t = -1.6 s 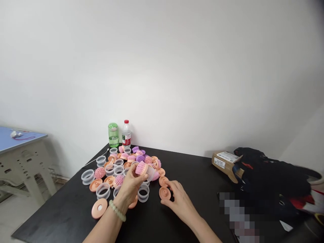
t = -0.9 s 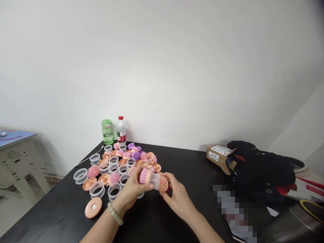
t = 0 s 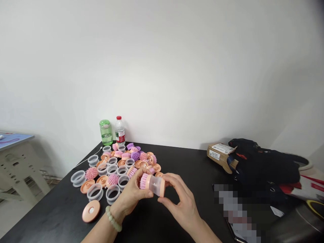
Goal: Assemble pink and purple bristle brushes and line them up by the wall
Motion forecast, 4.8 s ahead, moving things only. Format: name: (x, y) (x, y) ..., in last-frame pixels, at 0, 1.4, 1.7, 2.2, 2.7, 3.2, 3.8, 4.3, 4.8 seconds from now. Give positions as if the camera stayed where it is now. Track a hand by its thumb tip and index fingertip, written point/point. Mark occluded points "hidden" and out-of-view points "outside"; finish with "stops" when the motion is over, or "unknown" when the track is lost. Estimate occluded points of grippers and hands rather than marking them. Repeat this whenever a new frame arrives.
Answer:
pink brush head with clear body: (149, 183) (146, 187) (146, 188) (151, 187) (147, 185) (150, 185) (165, 175) (193, 149) (194, 149)
left hand: (156, 195)/(151, 176) (152, 186)/(151, 186) (158, 201)/(151, 182) (159, 201)/(154, 176) (156, 192)/(153, 176) (158, 196)/(151, 170) (156, 191)/(147, 165) (156, 190)/(150, 166) unknown
right hand: (159, 197)/(162, 179) (168, 196)/(158, 193) (162, 204)/(162, 183) (163, 190)/(161, 185) (158, 197)/(162, 182) (156, 196)/(158, 182) (161, 181)/(163, 172) (192, 152)/(195, 151) unknown

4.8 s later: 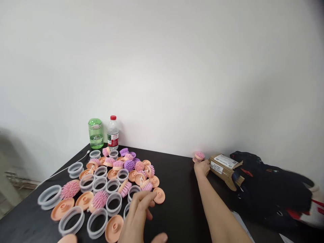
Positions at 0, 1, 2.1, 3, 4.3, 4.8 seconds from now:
pink bristle brush head: (149, 171) (152, 170) (181, 218) outside outside outside
clear plastic brush body: hidden (129, 221) (153, 208) outside outside outside

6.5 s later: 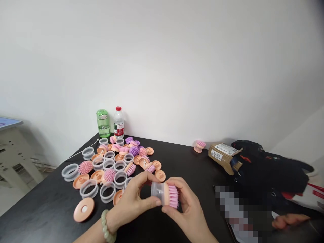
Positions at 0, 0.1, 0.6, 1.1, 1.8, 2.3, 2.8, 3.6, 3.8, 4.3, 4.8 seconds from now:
pink bristle brush head: (171, 196) (172, 194) (145, 173) (139, 171) (146, 183) (146, 185) (147, 188) (153, 195) (150, 189) (148, 187) (152, 185)
clear plastic brush body: (158, 193) (158, 193) (153, 186) (148, 180) (156, 187) (156, 189) (156, 192) (164, 196) (162, 190) (159, 188) (163, 189)
peach round cap: (160, 175) (160, 175) (160, 175) (162, 176) (163, 189) (163, 192) (165, 196) (168, 194) (167, 191) (164, 189) (167, 189)
left hand: (163, 200)/(159, 184) (165, 205)/(159, 183) (152, 185)/(147, 162) (151, 184)/(145, 162) (161, 196)/(153, 174) (162, 197)/(153, 181) (164, 196)/(154, 189) (166, 210)/(157, 187) (166, 203)/(155, 181) (164, 202)/(152, 179) (161, 198)/(154, 172)
right hand: (161, 204)/(167, 185) (162, 204)/(167, 183) (169, 187)/(171, 173) (162, 181)/(160, 174) (159, 196)/(162, 179) (161, 200)/(162, 179) (167, 200)/(161, 187) (167, 185)/(159, 190) (168, 185)/(160, 184) (162, 191)/(160, 178) (161, 196)/(162, 180)

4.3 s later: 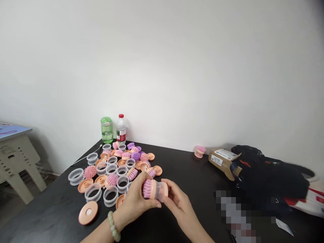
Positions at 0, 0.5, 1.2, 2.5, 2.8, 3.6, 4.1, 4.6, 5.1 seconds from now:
pink bristle brush head: (149, 189) (152, 187) (167, 191) (170, 185) (174, 173) (190, 148) stops
clear plastic brush body: (159, 191) (163, 192) (159, 199) (160, 188) (167, 175) (183, 158) (190, 151) stops
peach round cap: (164, 192) (167, 192) (156, 199) (156, 190) (163, 176) (188, 153) stops
smartphone: (234, 217) (234, 217) (234, 217) (234, 217) (234, 217) (234, 217) (234, 217) (242, 221) (227, 205)
left hand: (164, 204)/(153, 183) (161, 200)/(155, 176) (167, 204)/(158, 182) (160, 196)/(158, 186) (156, 191)/(155, 173) (154, 189)/(154, 173) (156, 187)/(156, 174) (155, 185)/(153, 171) (154, 185)/(154, 171)
right hand: (162, 194)/(160, 182) (162, 200)/(163, 184) (160, 202)/(164, 177) (164, 191)/(166, 178) (166, 175)/(171, 164) (188, 148)/(191, 145) (204, 169)/(206, 157) outside/(252, 218) (226, 224)/(235, 199)

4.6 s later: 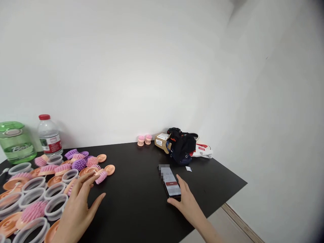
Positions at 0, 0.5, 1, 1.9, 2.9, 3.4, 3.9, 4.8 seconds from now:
pink bristle brush head: (101, 176) (101, 176) (101, 176) (96, 178) (110, 189) (109, 191) (109, 193) (114, 187)
clear plastic brush body: (71, 208) (71, 208) (71, 208) (71, 208) (94, 193) (92, 195) (91, 198) (100, 191)
smartphone: (170, 180) (163, 174) (152, 171) (155, 179) stops
left hand: (102, 190)/(100, 176) (101, 190)/(99, 175) (87, 183)/(83, 171) (75, 181)/(75, 183) (95, 202)/(97, 181) (102, 200)/(99, 186) (100, 201)/(100, 188) (92, 205)/(97, 170)
right hand: (172, 197)/(177, 175) (165, 188)/(168, 167) (154, 180)/(157, 164) (97, 187)/(95, 176) (111, 195)/(105, 185) (108, 198)/(103, 185) (105, 200)/(103, 189) (105, 195)/(108, 182)

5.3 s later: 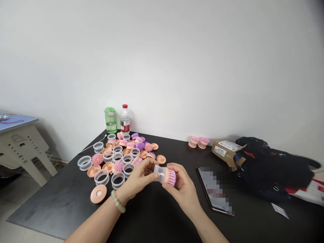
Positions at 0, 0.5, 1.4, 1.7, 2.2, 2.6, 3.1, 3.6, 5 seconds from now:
pink bristle brush head: (170, 177) (170, 177) (144, 162) (146, 166) (151, 170) (150, 167) (151, 168) (151, 170) (153, 172)
clear plastic brush body: (160, 174) (162, 177) (153, 162) (156, 167) (162, 173) (161, 169) (162, 171) (160, 173) (163, 176)
peach round cap: (161, 159) (161, 159) (161, 160) (165, 172) (167, 174) (167, 171) (167, 172) (166, 174) (168, 178)
left hand: (162, 176)/(161, 162) (157, 177)/(168, 174) (152, 167)/(147, 155) (156, 170)/(152, 161) (161, 177)/(156, 165) (160, 172)/(155, 163) (162, 173)/(158, 165) (159, 169)/(157, 167) (162, 179)/(159, 170)
right hand: (164, 181)/(167, 169) (162, 180)/(166, 174) (160, 163)/(160, 158) (165, 177)/(162, 164) (166, 183)/(162, 165) (165, 177)/(164, 163) (164, 178)/(164, 163) (164, 179)/(164, 165) (166, 183)/(163, 167)

